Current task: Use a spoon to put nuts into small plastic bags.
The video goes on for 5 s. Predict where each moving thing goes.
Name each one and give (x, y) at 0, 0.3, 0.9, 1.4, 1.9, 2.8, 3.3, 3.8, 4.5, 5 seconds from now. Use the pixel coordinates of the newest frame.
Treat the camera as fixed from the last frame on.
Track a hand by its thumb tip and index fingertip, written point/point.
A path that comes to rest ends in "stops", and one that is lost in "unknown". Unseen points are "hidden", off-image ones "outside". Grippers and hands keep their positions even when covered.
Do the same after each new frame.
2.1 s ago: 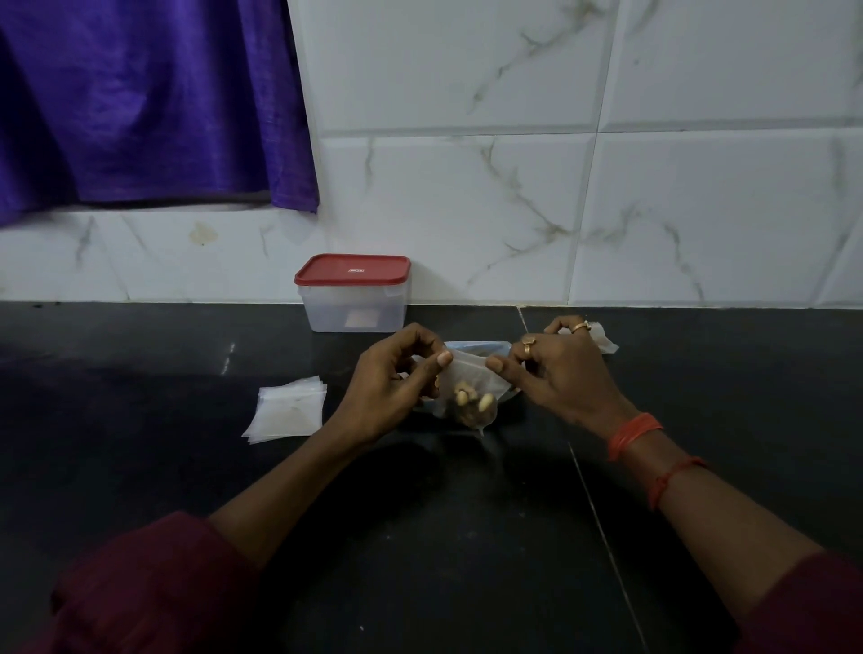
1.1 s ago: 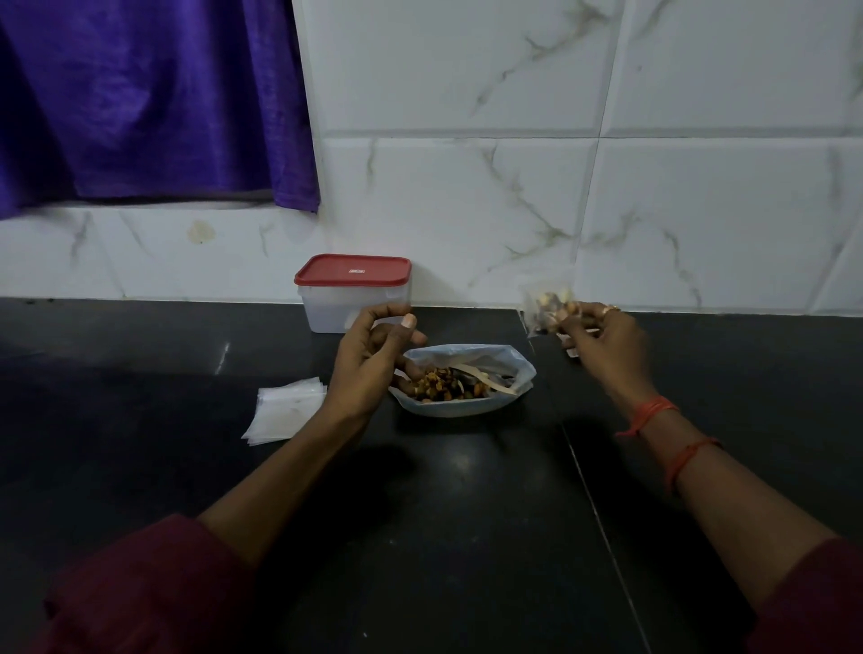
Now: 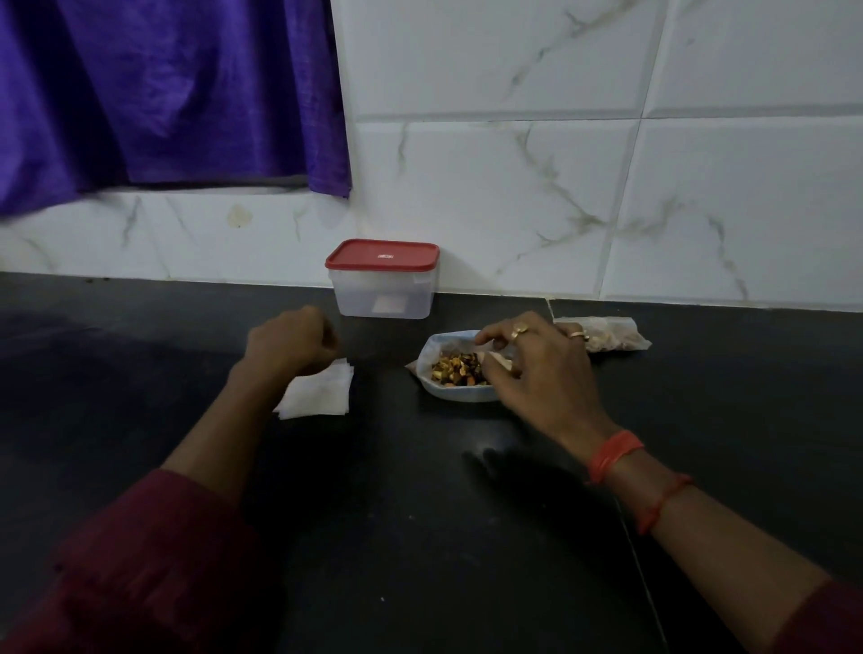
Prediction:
small clear zip bag: (318, 391) (318, 391) (319, 392) (399, 312) (473, 331) (463, 337) (468, 342) (477, 345) (470, 338) (467, 367)
left hand: (334, 350)/(332, 347) (328, 375)/(328, 361) (329, 373)/(323, 361) (382, 294)/(377, 287) (465, 336)/(466, 322) (472, 352)/(462, 343) (472, 359)/(454, 349) (477, 355)/(461, 343) (430, 322)/(420, 302) (482, 400)/(478, 321)
right hand: (486, 354)/(482, 339) (477, 375)/(470, 360) (478, 373)/(471, 357) (476, 358)/(468, 344) (476, 348)/(480, 316) (481, 355)/(485, 359) (505, 354)/(489, 353) (478, 364)/(483, 349) (485, 363)/(495, 324) (480, 385)/(484, 347)

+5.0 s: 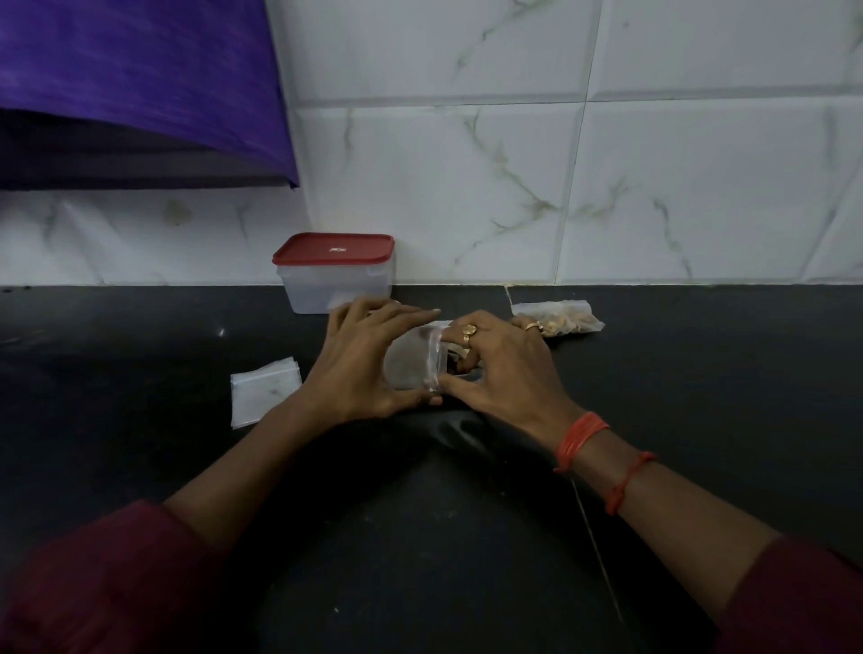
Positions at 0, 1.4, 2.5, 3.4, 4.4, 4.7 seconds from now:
small clear zip bag: (417, 359) (387, 340) (391, 349) (389, 350) (390, 345) (388, 339)
small wooden spoon: hidden (475, 326) (479, 353) (474, 358) (443, 332) (447, 317)
left hand: (438, 392)/(431, 311) (414, 358)/(396, 304) (415, 363)/(403, 311) (415, 363)/(399, 311) (426, 361)/(407, 307) (420, 353)/(400, 303)
right hand: (436, 377)/(439, 337) (494, 316)/(494, 306) (502, 349)/(489, 341) (497, 344)/(494, 352) (451, 341)/(441, 319) (470, 318)/(461, 303)

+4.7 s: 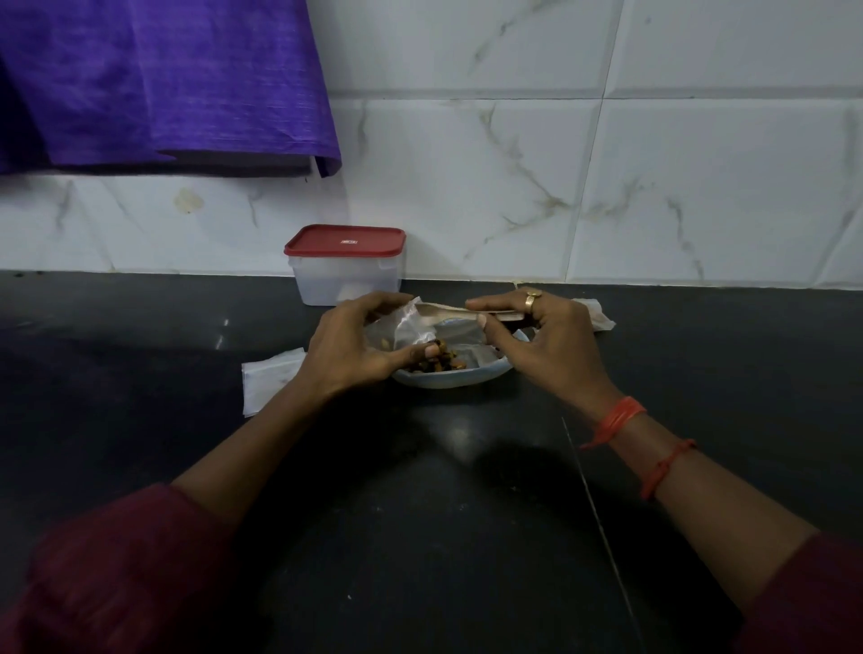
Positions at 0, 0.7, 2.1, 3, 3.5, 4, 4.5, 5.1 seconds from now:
small clear zip bag: (401, 332) (398, 337) (402, 345) (388, 315) (393, 317) (395, 319) (397, 323) (401, 333)
small wooden spoon: (461, 312) (489, 352) (462, 329) (483, 296) (465, 334) (466, 331) (481, 335) (480, 354)
left hand: (434, 347)/(414, 296) (419, 344)/(397, 305) (435, 365)/(411, 304) (405, 310)/(382, 275) (410, 313)/(386, 274) (414, 316)/(391, 277) (419, 322)/(394, 284) (423, 338)/(406, 297)
right hand: (484, 313)/(476, 297) (501, 326)/(494, 331) (507, 317)/(490, 316) (519, 295)/(509, 284) (487, 342)/(470, 323) (492, 339)/(475, 322) (496, 333)/(489, 325) (503, 332)/(494, 345)

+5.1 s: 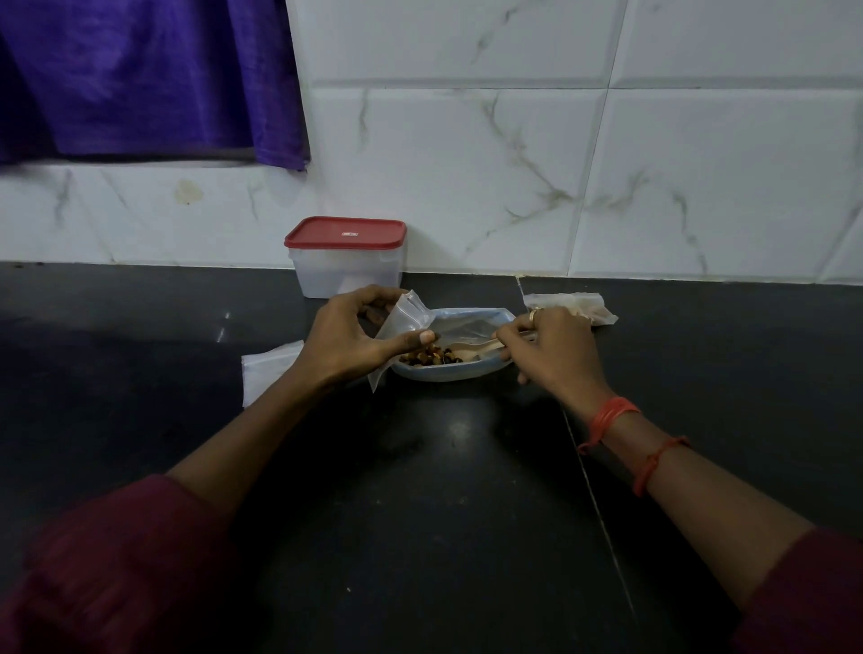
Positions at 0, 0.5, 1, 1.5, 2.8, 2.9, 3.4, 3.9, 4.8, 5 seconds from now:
small wooden spoon: (481, 348) (485, 347) (490, 339) (482, 348) (454, 323) (442, 322) (477, 298) (470, 335) (471, 351) (475, 350)
left hand: (424, 331)/(407, 289) (424, 332)/(406, 289) (424, 332)/(405, 289) (428, 333)/(407, 290) (437, 351)/(416, 299) (435, 346)/(413, 296) (419, 319)/(398, 289) (421, 334)/(397, 288) stops
right hand: (504, 326)/(495, 339) (520, 318)/(509, 344) (516, 314)/(510, 322) (504, 322)/(499, 341) (478, 315)/(460, 304) (468, 329)/(449, 310) (516, 294)/(503, 283) (498, 331)/(486, 320) (495, 334)/(489, 346) (504, 328)/(501, 344)

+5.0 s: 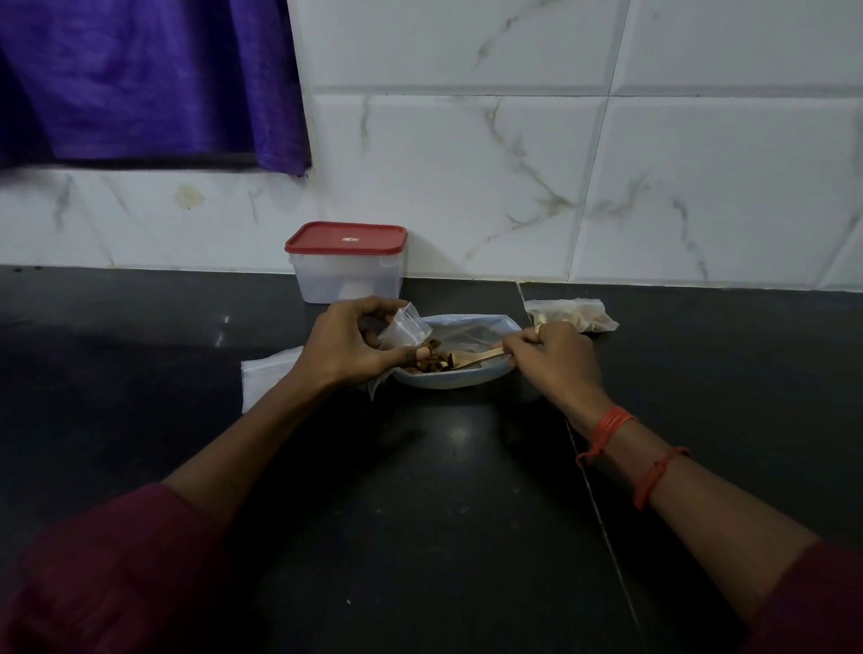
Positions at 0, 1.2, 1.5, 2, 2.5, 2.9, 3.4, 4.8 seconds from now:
small clear zip bag: (402, 334) (401, 335) (382, 315) (385, 314) (384, 317) (386, 317) (388, 317) (393, 322)
small wooden spoon: (476, 356) (443, 315) (468, 297) (450, 327) (454, 338) (440, 339) (457, 328) (467, 351)
left hand: (420, 345)/(403, 297) (430, 345)/(411, 296) (401, 311)/(368, 271) (406, 314)/(374, 271) (403, 317)/(372, 275) (406, 318)/(375, 274) (408, 318)/(378, 274) (417, 330)/(395, 284)
right hand: (505, 335)/(502, 351) (474, 323)/(459, 302) (506, 302)/(493, 284) (488, 341)/(473, 315) (481, 345)/(474, 333) (474, 356)/(456, 337) (483, 333)/(476, 318) (494, 339)/(494, 358)

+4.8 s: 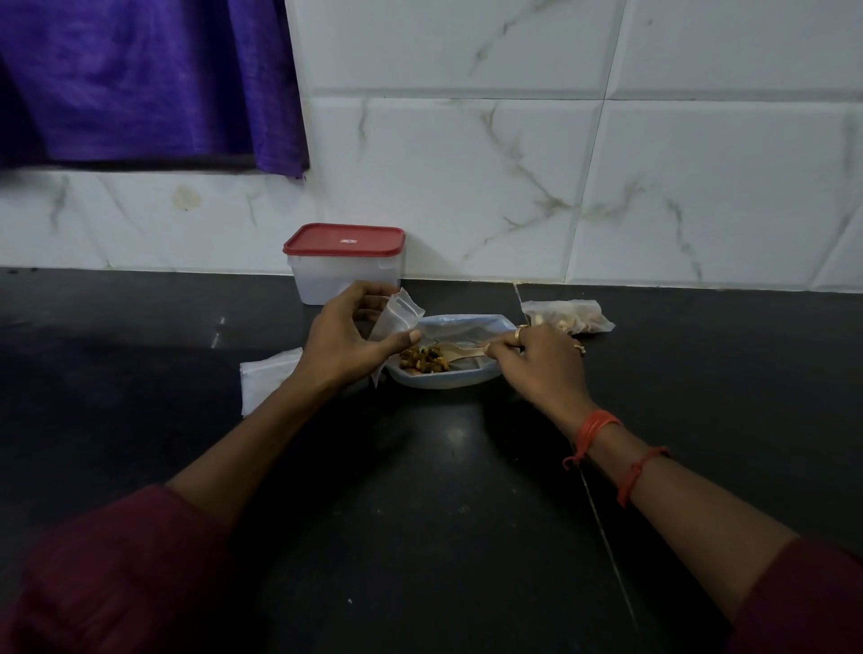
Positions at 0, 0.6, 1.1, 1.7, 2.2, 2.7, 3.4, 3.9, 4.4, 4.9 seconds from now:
small wooden spoon: (465, 352) (475, 336) (447, 321) (488, 325) (482, 353) (477, 355) (466, 320) (442, 313) (426, 315) (453, 298)
left hand: (416, 332)/(393, 286) (421, 343)/(401, 291) (433, 346)/(412, 292) (398, 308)/(367, 269) (413, 325)/(389, 279) (418, 341)/(393, 287) (423, 353)/(404, 295) (429, 337)/(402, 280) (426, 335)/(400, 277) (420, 327)/(391, 274)
right hand: (492, 340)/(492, 359) (516, 323)/(510, 347) (471, 320)/(462, 304) (511, 314)/(498, 310) (501, 323)/(495, 336) (498, 335)/(491, 348) (510, 308)/(494, 308) (465, 318)/(453, 299) (468, 323)/(452, 302) (496, 300)/(482, 284)

